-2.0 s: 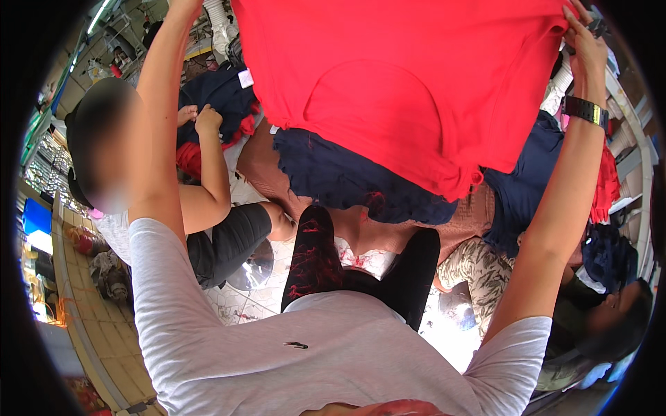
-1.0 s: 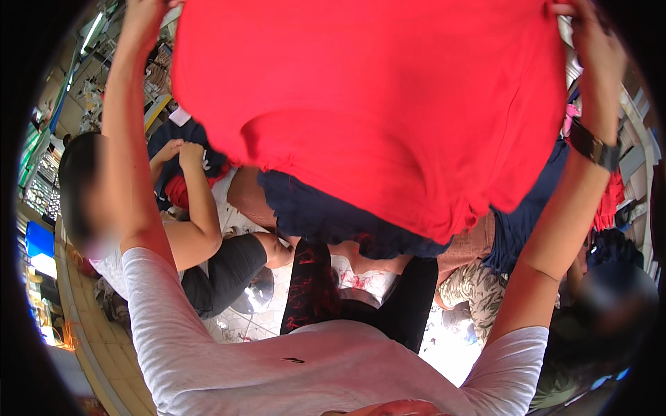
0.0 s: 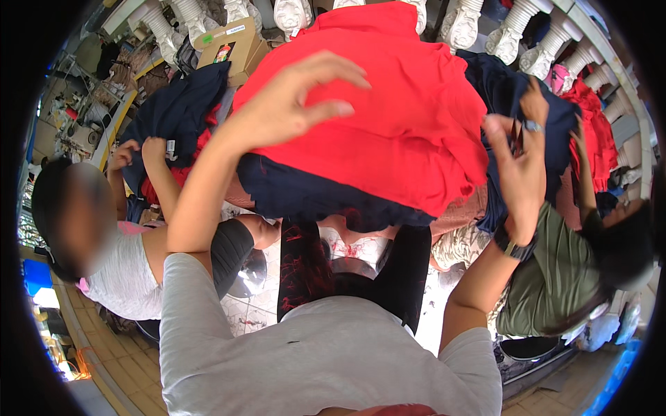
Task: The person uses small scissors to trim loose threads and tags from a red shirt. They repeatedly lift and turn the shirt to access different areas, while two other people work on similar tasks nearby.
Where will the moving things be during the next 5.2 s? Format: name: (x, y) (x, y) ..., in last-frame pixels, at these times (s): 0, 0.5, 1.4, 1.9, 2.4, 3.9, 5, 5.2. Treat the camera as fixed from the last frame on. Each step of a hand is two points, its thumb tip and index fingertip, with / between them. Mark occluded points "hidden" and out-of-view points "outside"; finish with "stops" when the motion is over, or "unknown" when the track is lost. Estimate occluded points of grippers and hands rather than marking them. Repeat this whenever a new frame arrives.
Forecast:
red shirt: (375, 125) (377, 112) (293, 155) (223, 179) (281, 185) (358, 110) (346, 131) (346, 135)
small black thread scissors: (516, 137) (531, 170) (479, 178) (426, 188) hidden (442, 199) (429, 234) (423, 253)
left hand: (346, 106)/(364, 83) (351, 103)/(360, 89) (139, 133)/(157, 107) unknown
right hand: (483, 122)/(488, 120) (505, 155)/(511, 157) (359, 259)/(362, 242) (355, 201)/(394, 113) (378, 280)/(387, 213) (401, 180)/(414, 171) (398, 220)/(399, 210) (398, 235)/(400, 234)

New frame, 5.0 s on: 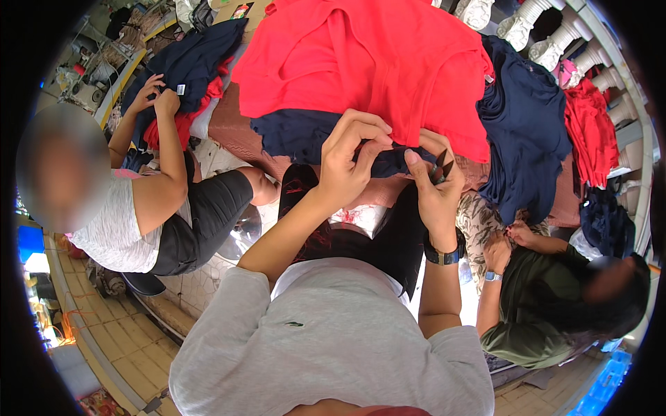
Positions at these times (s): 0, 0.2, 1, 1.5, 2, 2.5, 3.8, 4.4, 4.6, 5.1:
small black thread scissors: (440, 170) (434, 188) (399, 182) (428, 170) (432, 173) (427, 179) (394, 177) (412, 170) stops
left hand: (384, 141)/(385, 139) (375, 147)/(375, 146) (365, 165)/(367, 163) (381, 148)/(386, 128) (366, 169)/(373, 167) (357, 213)/(366, 209) (373, 166)/(372, 164) (361, 180)/(366, 168) (360, 144)/(369, 131) (366, 143)/(373, 136)
right hand: (410, 152)/(411, 143) (409, 167)/(411, 168) (398, 158)/(393, 182) (402, 151)/(409, 138) (403, 153)/(405, 143) (385, 165)/(419, 138) (401, 165)/(385, 186) (396, 164)/(390, 178) (397, 154)/(386, 162) (393, 152)/(388, 159)

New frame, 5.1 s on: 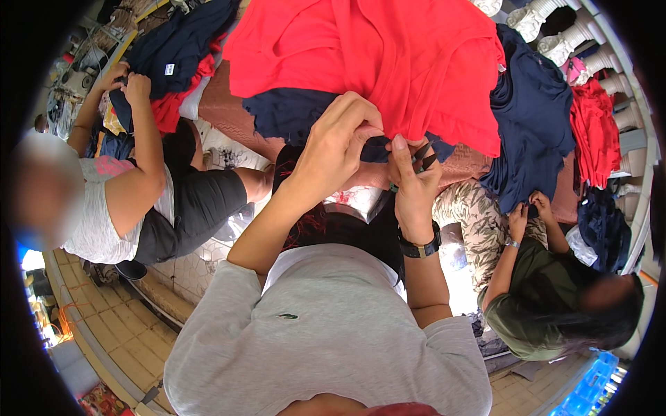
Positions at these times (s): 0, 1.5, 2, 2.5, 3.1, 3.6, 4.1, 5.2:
red shirt: (369, 54) (365, 60) (361, 47) (361, 41) (359, 42) (358, 47) stops
small black thread scissors: (421, 159) (398, 163) (410, 142) (441, 123) (438, 129) (407, 139) (375, 149) (403, 156)
left hand: (370, 128)/(378, 121) (362, 138)/(364, 133) (363, 125)/(357, 120) (377, 106)/(378, 104) (389, 111)/(379, 102) (370, 128)/(366, 126) (359, 136)/(356, 134) (375, 131)/(366, 111)
right hand: (398, 139)/(392, 146) (385, 160)/(381, 173) (392, 128)/(387, 112) (416, 106)/(408, 114) (414, 112)/(404, 117) (414, 152)/(391, 141) (382, 135)/(369, 168) (380, 138)/(387, 125)

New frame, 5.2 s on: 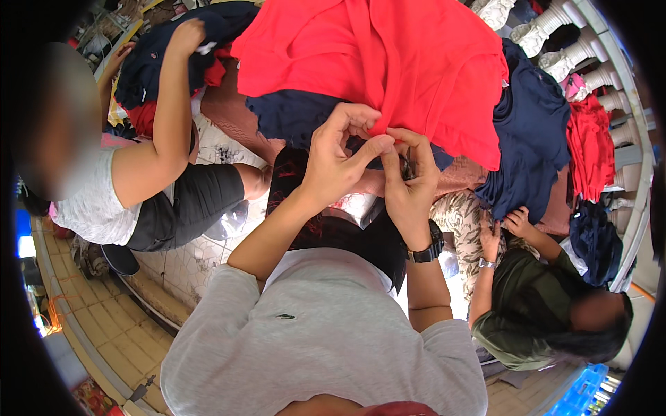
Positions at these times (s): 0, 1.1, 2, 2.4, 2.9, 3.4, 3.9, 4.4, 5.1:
small black thread scissors: (407, 164) (422, 161) (432, 155) (404, 187) (381, 156) (374, 164) (370, 157) (385, 144) (407, 125)
left hand: (381, 138)/(373, 118) (370, 140)/(382, 138) (375, 136)/(380, 133) (369, 127)/(365, 125) (370, 142)/(363, 139) (359, 132)/(353, 128) (364, 141)/(359, 141) (337, 149)/(334, 147) (366, 122)/(368, 109)
right hand: (386, 146)/(393, 133) (394, 139)/(391, 139) (401, 132)/(397, 132) (378, 159)/(384, 170) (394, 137)/(372, 173) (387, 149)/(362, 175) (378, 142)/(357, 173) (394, 165)/(393, 183) (394, 125)/(383, 94)

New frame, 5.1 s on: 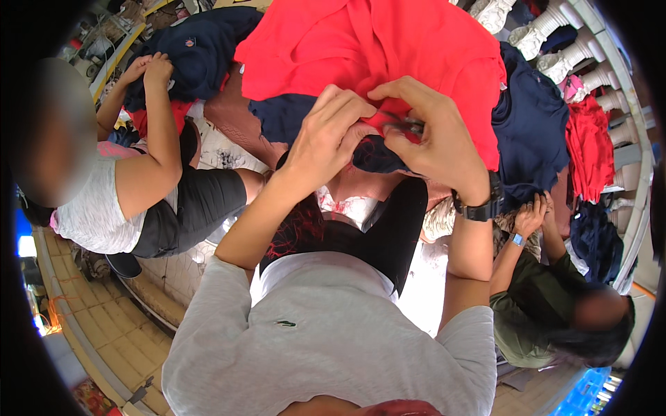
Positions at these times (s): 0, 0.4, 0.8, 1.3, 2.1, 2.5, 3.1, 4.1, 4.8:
red shirt: (373, 57) (370, 42) (375, 51) (383, 54) (382, 51) (382, 51) (382, 50) (378, 51) (375, 58)
small black thread scissors: (408, 128) (437, 111) (458, 140) (458, 136) (437, 123) (433, 129) (442, 137) (430, 138) (420, 139)
left hand: (367, 125)/(370, 113) (392, 90)/(393, 82) (399, 111)/(397, 112) (397, 104)/(399, 99) (393, 102)/(390, 101) (385, 95)/(391, 103) (395, 110)/(396, 105) (378, 103)/(378, 106) (374, 115)/(379, 110)
right hand: (395, 127)/(384, 97) (425, 96)/(432, 84) (423, 116)/(431, 109) (419, 111)/(424, 102) (413, 103)/(415, 99) (410, 121)/(425, 103) (411, 126)/(425, 101) (400, 131)/(403, 88) (404, 135)/(401, 108)

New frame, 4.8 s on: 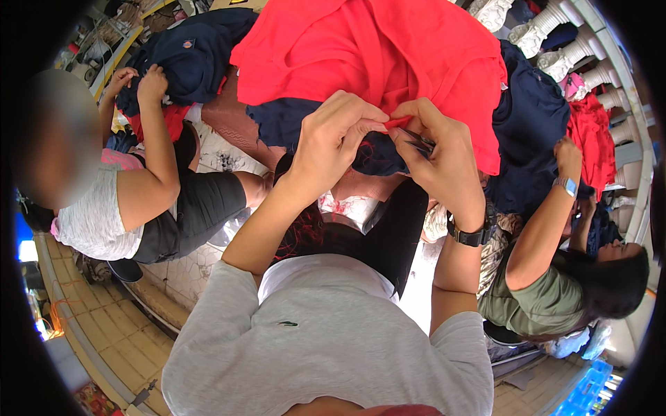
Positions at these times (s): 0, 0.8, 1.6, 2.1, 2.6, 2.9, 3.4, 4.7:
small black thread scissors: (419, 144) (411, 190) (420, 157) (425, 137) (434, 151) (439, 157) (441, 159) (437, 153)
left hand: (372, 119)/(377, 115) (377, 133)/(379, 136) (356, 157)/(354, 158) (379, 96)/(390, 87) (380, 105)/(385, 102) (364, 115)/(368, 112) (368, 120)/(368, 120) (385, 128)/(386, 107)
right hand: (403, 139)/(399, 112) (391, 158)/(391, 164) (421, 150)/(408, 175) (401, 120)/(403, 129) (410, 134)/(403, 137) (415, 138)/(409, 140) (418, 140)/(411, 139) (407, 132)/(412, 129)

